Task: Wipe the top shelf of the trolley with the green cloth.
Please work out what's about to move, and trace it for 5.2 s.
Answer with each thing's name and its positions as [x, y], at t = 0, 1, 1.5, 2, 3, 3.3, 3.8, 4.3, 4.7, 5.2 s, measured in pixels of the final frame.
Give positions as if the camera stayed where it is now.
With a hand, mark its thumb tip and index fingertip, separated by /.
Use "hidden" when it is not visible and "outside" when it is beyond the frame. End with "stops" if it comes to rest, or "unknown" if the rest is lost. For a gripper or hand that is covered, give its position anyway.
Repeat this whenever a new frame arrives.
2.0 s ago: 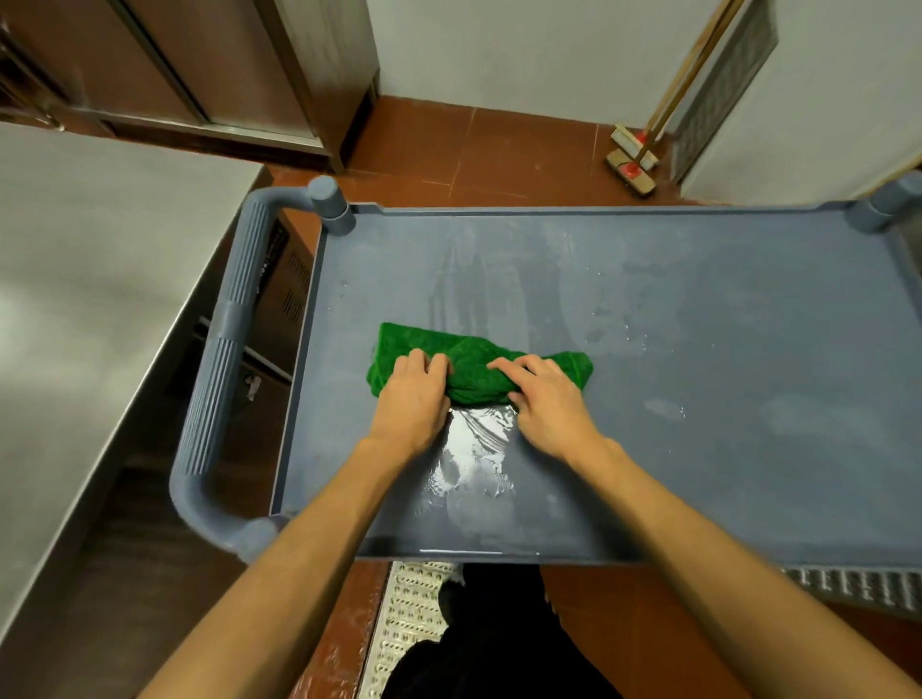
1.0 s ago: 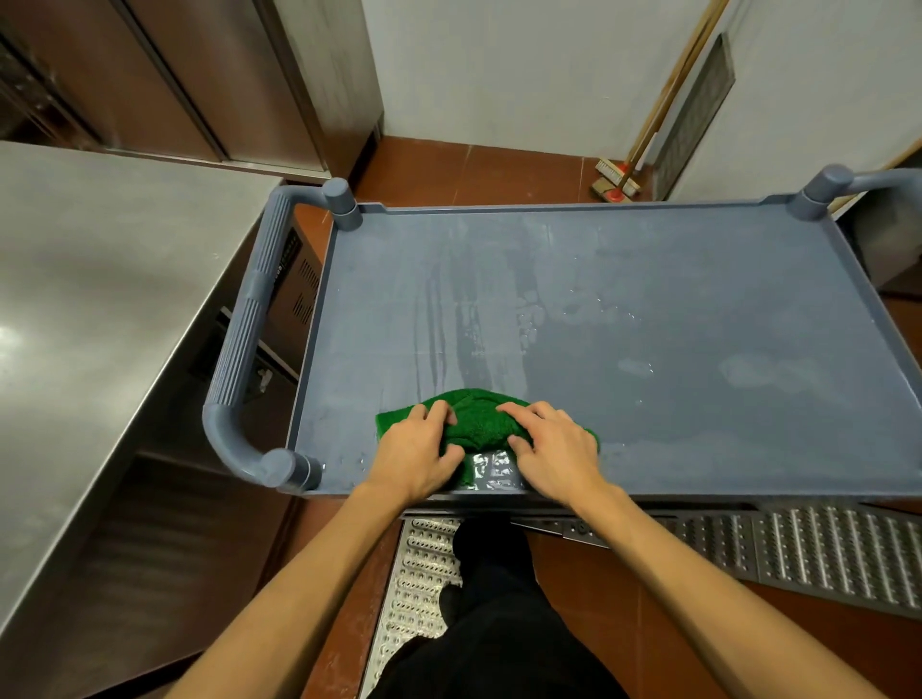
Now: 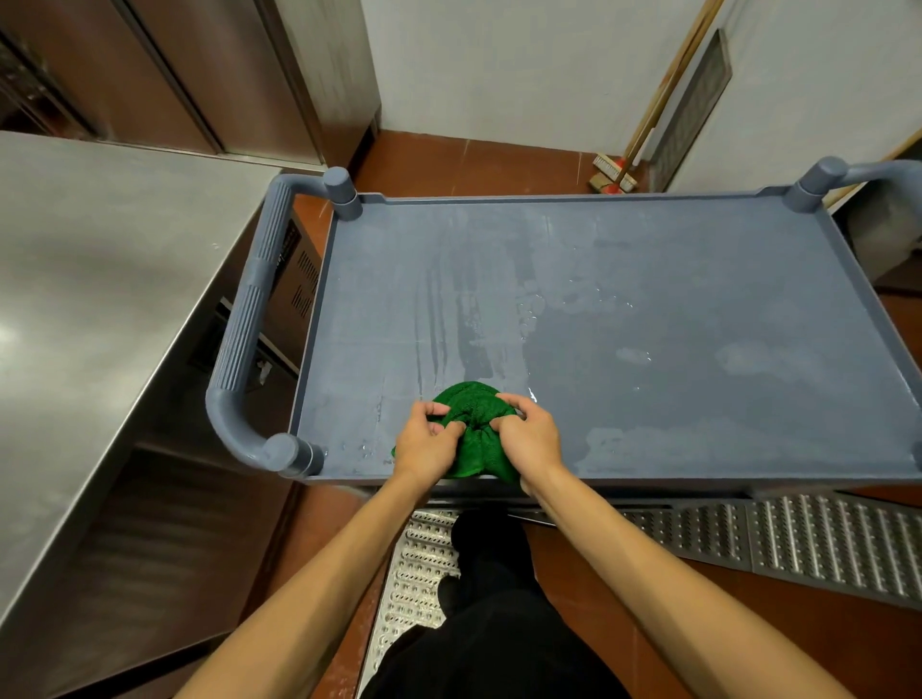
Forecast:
green cloth: [474, 428] [512, 394] [504, 382] [524, 337] [561, 210] [553, 219] [544, 234] [558, 261] [563, 307] [567, 365]
left hand: [458, 425]/[446, 415] [460, 383]/[459, 379] [476, 430]/[458, 376] [436, 317]/[437, 324] [497, 225]/[494, 235] [505, 217]/[495, 237] [507, 245]/[521, 223] [536, 270]/[531, 254] [529, 332]/[541, 293] [529, 392]/[547, 347]
right hand: [500, 427]/[493, 397] [549, 377]/[555, 369] [544, 422]/[538, 350] [587, 283]/[588, 293] [634, 194]/[629, 203] [600, 213]/[600, 224] [575, 236]/[560, 209] [591, 274]/[573, 247] [599, 319]/[581, 290] [607, 382]/[591, 349]

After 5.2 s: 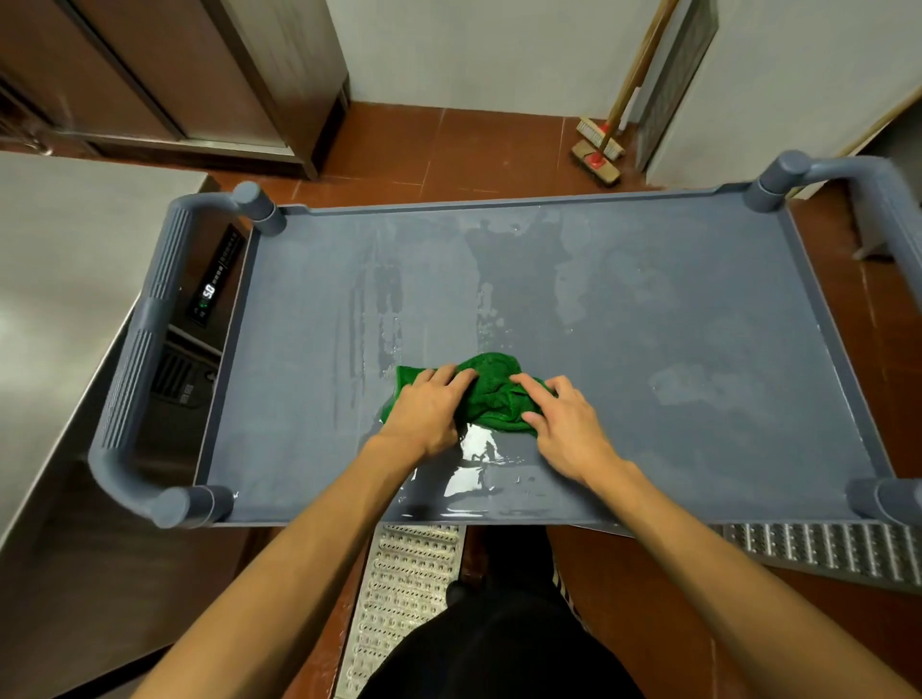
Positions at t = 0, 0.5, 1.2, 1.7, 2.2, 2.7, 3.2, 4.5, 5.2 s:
green cloth: [487, 392] [488, 445] [490, 486] [492, 489] [501, 469] [512, 362] [543, 238] [545, 287] [554, 386]
left hand: [445, 423]/[468, 372] [436, 466]/[472, 418] [438, 501]/[474, 462] [440, 513]/[468, 462] [439, 500]/[431, 447] [449, 354]/[431, 338] [482, 232]/[467, 220] [498, 301]/[497, 265] [509, 400]/[508, 358]
right hand: [527, 410]/[513, 375] [535, 460]/[514, 425] [544, 501]/[516, 472] [542, 513]/[527, 469] [556, 445]/[545, 440] [572, 328]/[564, 316] [602, 198]/[578, 192] [582, 280]/[565, 258] [602, 381]/[581, 354]

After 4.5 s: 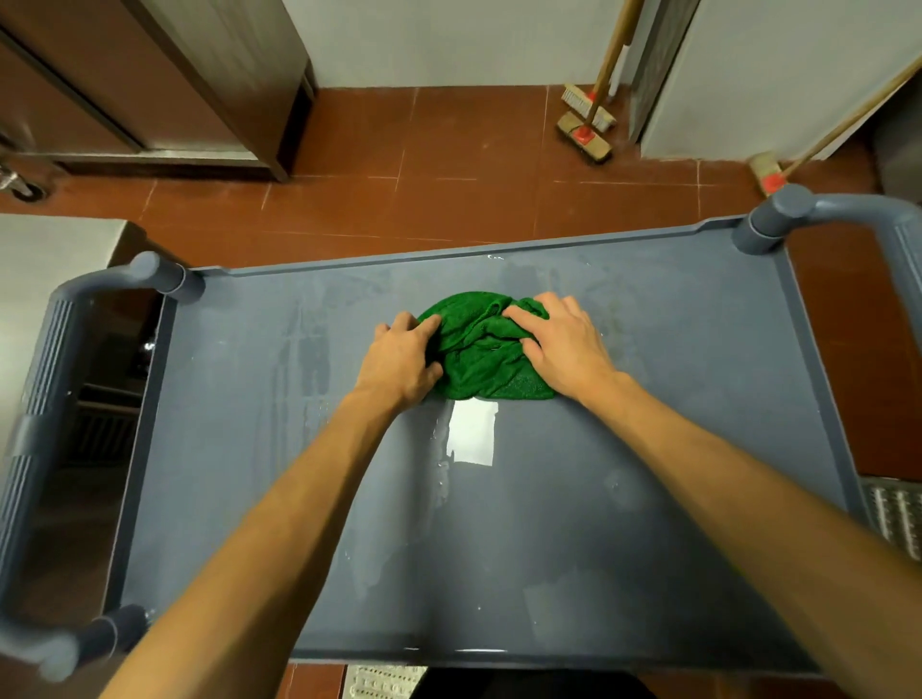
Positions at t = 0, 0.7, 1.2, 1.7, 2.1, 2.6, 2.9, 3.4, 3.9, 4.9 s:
green cloth: [487, 346] [496, 469] [507, 547] [511, 603] [516, 624] [522, 633] [525, 643] [531, 636] [544, 602] [591, 272]
left hand: [433, 367]/[432, 321] [445, 489]/[445, 435] [452, 570]/[450, 505] [458, 634]/[454, 562] [462, 657]/[460, 578] [467, 666]/[463, 593] [485, 677]/[464, 605] [494, 651]/[466, 601] [493, 594]/[467, 599] [548, 272]/[527, 270]
right hand: [529, 336]/[508, 309] [550, 464]/[527, 429] [566, 545]/[539, 504] [575, 600]/[542, 558] [580, 635]/[548, 596] [584, 653]/[554, 614] [565, 697]/[556, 621] [562, 653]/[552, 604] [575, 582]/[560, 558] [631, 257]/[618, 243]

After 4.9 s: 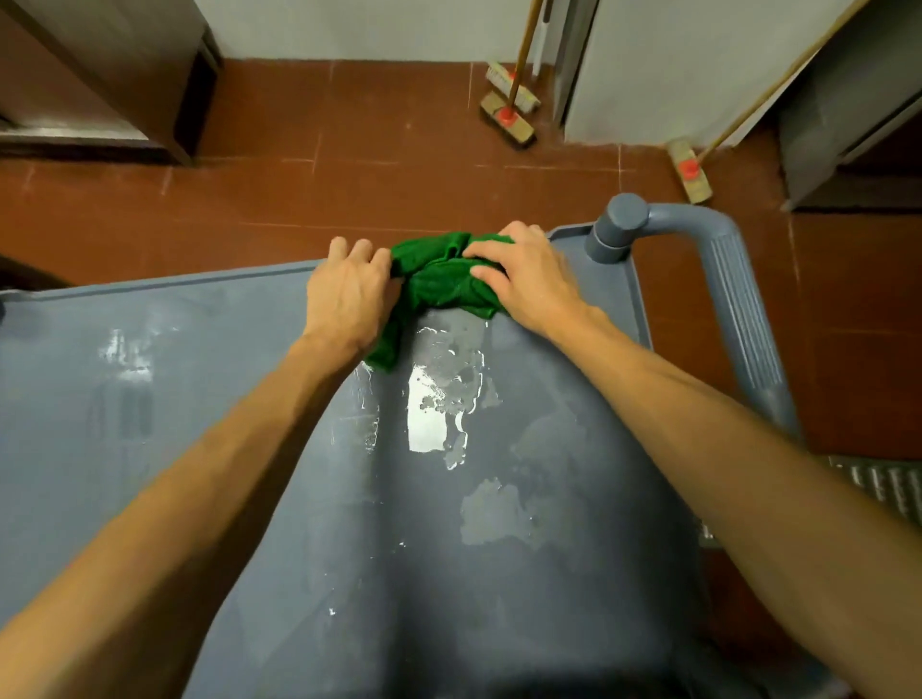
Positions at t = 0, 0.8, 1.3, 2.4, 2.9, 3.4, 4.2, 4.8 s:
green cloth: [439, 278] [446, 326] [457, 423] [452, 611] [438, 665] [430, 678] [417, 691] [406, 655]
left hand: [394, 279]/[371, 277] [407, 357]/[396, 308] [412, 454]/[405, 401] [394, 641]/[398, 576] [379, 692]/[389, 617] [367, 697]/[390, 633] [303, 659]/[323, 639] [227, 651]/[231, 617]
right hand: [477, 263]/[467, 247] [497, 321]/[480, 306] [513, 423]/[493, 404] [513, 626]/[487, 596] [505, 686]/[476, 665] outside/[472, 686] [496, 666]/[499, 624] outside/[406, 643]

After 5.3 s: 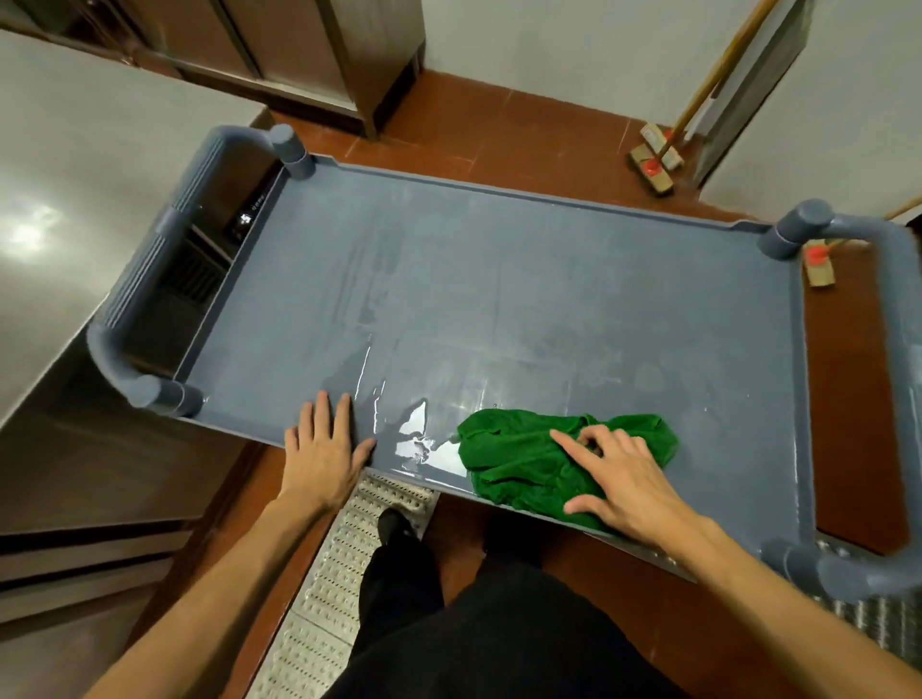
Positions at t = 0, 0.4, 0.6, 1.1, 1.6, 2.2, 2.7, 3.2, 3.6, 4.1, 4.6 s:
green cloth: [555, 461] [545, 458] [543, 457] [524, 452] [445, 430] [351, 407] [322, 396] [316, 391] [334, 391] [349, 350] [385, 273]
left hand: [371, 434]/[342, 401] [383, 452]/[353, 402] [316, 486]/[313, 389] [253, 489]/[269, 411] [258, 470]/[272, 402] [259, 472]/[270, 401] [244, 431]/[263, 362] [225, 357]/[232, 357] [233, 367]/[243, 354] [231, 361]/[242, 345] [232, 361]/[241, 342]
right hand: [564, 514]/[558, 433] [550, 506]/[549, 434] [549, 506]/[545, 427] [523, 494]/[524, 418] [438, 470]/[444, 400] [335, 444]/[348, 378] [304, 437]/[322, 371] [297, 433]/[268, 394] [328, 432]/[286, 390] [353, 345]/[323, 318] [397, 273]/[370, 242]

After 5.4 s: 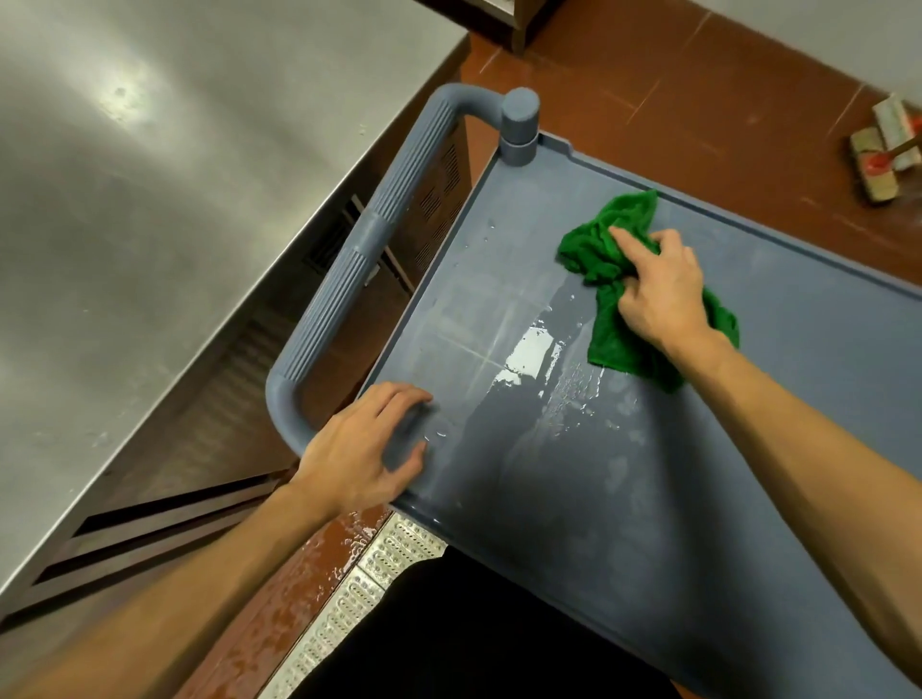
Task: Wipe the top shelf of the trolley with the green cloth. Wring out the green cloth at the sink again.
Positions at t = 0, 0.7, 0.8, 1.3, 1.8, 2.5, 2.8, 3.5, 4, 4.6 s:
green cloth: [638, 288] [552, 395] [541, 410] [510, 467] [506, 475] [168, 641] outside outside outside outside
left hand: [426, 446]/[429, 397] [423, 441]/[425, 390] [424, 441]/[426, 390] [423, 439]/[423, 398] [441, 436]/[466, 430] [161, 576]/[336, 464] outside/[192, 575] outside outside outside
right hand: [640, 284]/[618, 230] [507, 428]/[484, 370] [499, 449]/[471, 391] [482, 505]/[450, 451] [512, 481]/[486, 397] [124, 616]/outside outside unknown

